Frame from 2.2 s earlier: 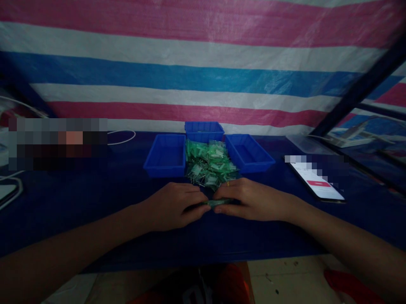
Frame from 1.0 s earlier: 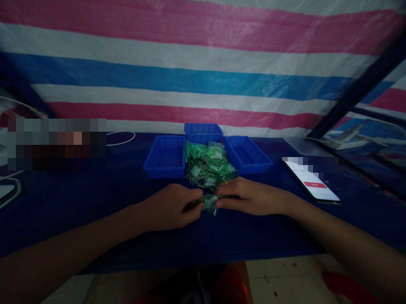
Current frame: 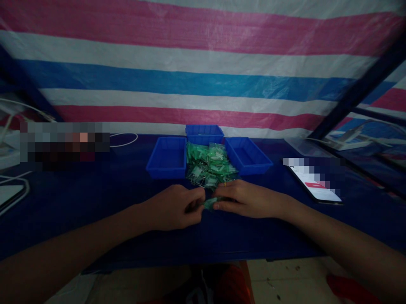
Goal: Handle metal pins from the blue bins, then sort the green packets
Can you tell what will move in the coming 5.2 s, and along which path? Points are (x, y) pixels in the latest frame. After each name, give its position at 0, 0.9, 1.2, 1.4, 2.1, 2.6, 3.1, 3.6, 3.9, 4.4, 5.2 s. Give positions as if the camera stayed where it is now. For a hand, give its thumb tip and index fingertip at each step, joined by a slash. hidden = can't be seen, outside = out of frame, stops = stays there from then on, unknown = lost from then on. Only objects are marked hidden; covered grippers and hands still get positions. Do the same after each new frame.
small green plastic packet: (210, 203) (216, 205) (218, 201) (218, 200) (218, 193) (216, 195) (215, 197) (213, 194) (210, 200) (211, 199) (210, 193)
left hand: (199, 211)/(198, 212) (204, 212)/(201, 213) (201, 206)/(203, 206) (202, 204)/(203, 205) (202, 201)/(203, 205) (203, 202)/(202, 204) (204, 202)/(201, 203) (204, 203)/(200, 205) (200, 207)/(196, 212) (203, 207)/(199, 211) (205, 202)/(201, 204)
right hand: (215, 209)/(215, 210) (219, 209)/(214, 208) (218, 207)/(213, 202) (218, 206)/(211, 200) (222, 192)/(211, 193) (223, 200)/(214, 195) (219, 204)/(215, 201) (220, 197)/(214, 190) (220, 199)/(216, 196) stops

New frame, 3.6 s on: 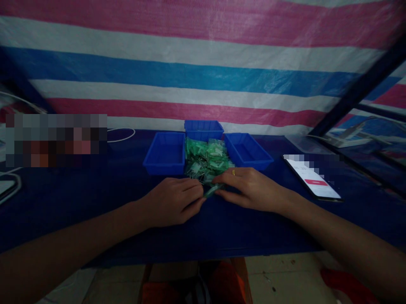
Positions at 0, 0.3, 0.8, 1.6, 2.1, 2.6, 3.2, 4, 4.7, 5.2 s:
small green plastic packet: (212, 190) (209, 196) (210, 195) (209, 189) (208, 189) (209, 187) (217, 185) (217, 194) (219, 199) (220, 200)
left hand: (203, 199)/(198, 201) (199, 203)/(195, 208) (201, 203)/(198, 207) (204, 199)/(199, 200) (205, 201)/(202, 201) (205, 206)/(207, 201) (203, 202)/(212, 199) (204, 196)/(206, 193) (204, 201)/(210, 196) (202, 202)/(211, 199)
right hand: (219, 193)/(213, 186) (219, 195)/(215, 193) (220, 195)/(217, 193) (221, 197)/(217, 194) (218, 207)/(212, 193) (216, 211)/(212, 190) (222, 198)/(207, 182) (218, 203)/(206, 193) (218, 206)/(206, 194) (222, 206)/(213, 201)

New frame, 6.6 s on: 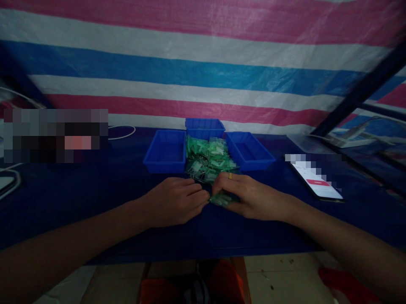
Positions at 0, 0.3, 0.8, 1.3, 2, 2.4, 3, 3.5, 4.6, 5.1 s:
small green plastic packet: (220, 199) (221, 199) (221, 200) (222, 201) (218, 199) (215, 192) (211, 184) (214, 113) hidden hidden
small green plastic packet: hidden hidden hidden hidden hidden hidden hidden hidden (216, 149) (197, 181)
left hand: (205, 201)/(202, 202) (205, 201)/(203, 201) (205, 200)/(201, 200) (206, 201)/(202, 201) (204, 198)/(202, 199) (202, 196)/(200, 198) (201, 175)/(198, 184) (203, 206)/(202, 204) (204, 197)/(196, 198) (203, 187)/(201, 187)
right hand: (223, 201)/(215, 201) (224, 204)/(217, 201) (221, 206)/(219, 202) (226, 207)/(223, 204) (227, 200)/(226, 200) (219, 201)/(224, 198) (221, 184)/(223, 186) (224, 117)/(223, 115) (225, 157)/(220, 156) (205, 181)/(206, 182)

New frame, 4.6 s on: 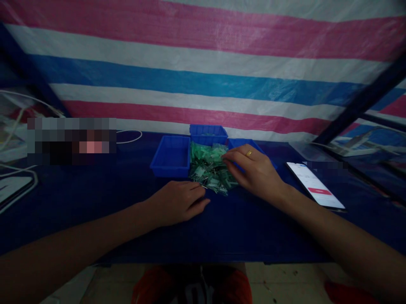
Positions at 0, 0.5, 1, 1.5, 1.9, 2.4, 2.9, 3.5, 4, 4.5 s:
small green plastic packet: (219, 156) (201, 186) (210, 194) (213, 191) (214, 195) (212, 191) (210, 194) (210, 191) (214, 187) (217, 185)
left hand: (207, 202)/(199, 203) (207, 193)/(205, 193) (207, 199)/(215, 194) (205, 195)/(213, 191) (206, 198)/(208, 203) (205, 203)/(205, 201) (206, 205)/(203, 201) (208, 205)/(201, 209) (207, 200)/(202, 201) (204, 193)/(206, 179)
right hand: (228, 164)/(223, 163) (209, 187)/(210, 188) (220, 199)/(218, 194) (220, 196)/(220, 196) (220, 203)/(214, 195) (221, 204)/(210, 182) (220, 201)/(209, 188) (217, 206)/(220, 200) (219, 198)/(223, 203) (222, 196)/(227, 198)

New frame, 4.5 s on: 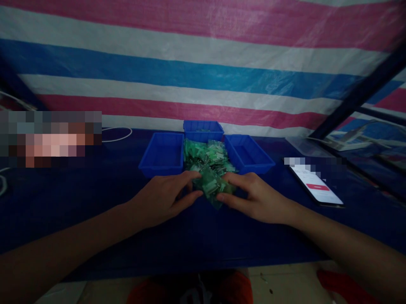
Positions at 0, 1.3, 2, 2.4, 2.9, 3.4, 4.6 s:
small green plastic packet: (213, 186) (209, 183) (209, 188) (214, 182) (213, 182) (211, 184) (204, 185)
left hand: (199, 194)/(200, 180) (195, 188)/(200, 183) (200, 200)/(204, 200) (201, 201)/(211, 192) (196, 191)/(196, 182) (194, 189)/(201, 187) (202, 202)/(204, 203)
right hand: (218, 198)/(224, 200) (221, 185)/(210, 181) (215, 193)/(223, 188) (216, 194)/(218, 193) (220, 187)/(213, 167) (222, 184)/(211, 165) (214, 205)/(211, 192)

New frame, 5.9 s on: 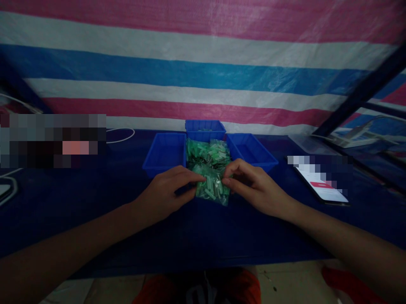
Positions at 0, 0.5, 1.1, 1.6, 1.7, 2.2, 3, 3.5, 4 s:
small green plastic packet: (213, 187) (211, 182) (212, 121) (209, 128) (209, 128) (209, 128) hidden hidden hidden
small green plastic packet: hidden hidden hidden (218, 151) (219, 152) (211, 185) (210, 201) (214, 200) (215, 200)
left hand: (195, 186)/(205, 182) (200, 182)/(198, 187) (199, 197)/(197, 196) (199, 201)/(195, 203) (199, 201)/(195, 203) (204, 198)/(204, 189) (208, 208)/(199, 202) (205, 203)/(202, 202) (205, 207)/(199, 205)
right hand: (225, 180)/(224, 180) (220, 187)/(218, 181) (217, 126)/(218, 125) (218, 163)/(220, 149) (220, 160)/(220, 151) (214, 192)/(216, 190) (218, 206)/(210, 202) (221, 209)/(224, 205) (221, 208)/(220, 206)

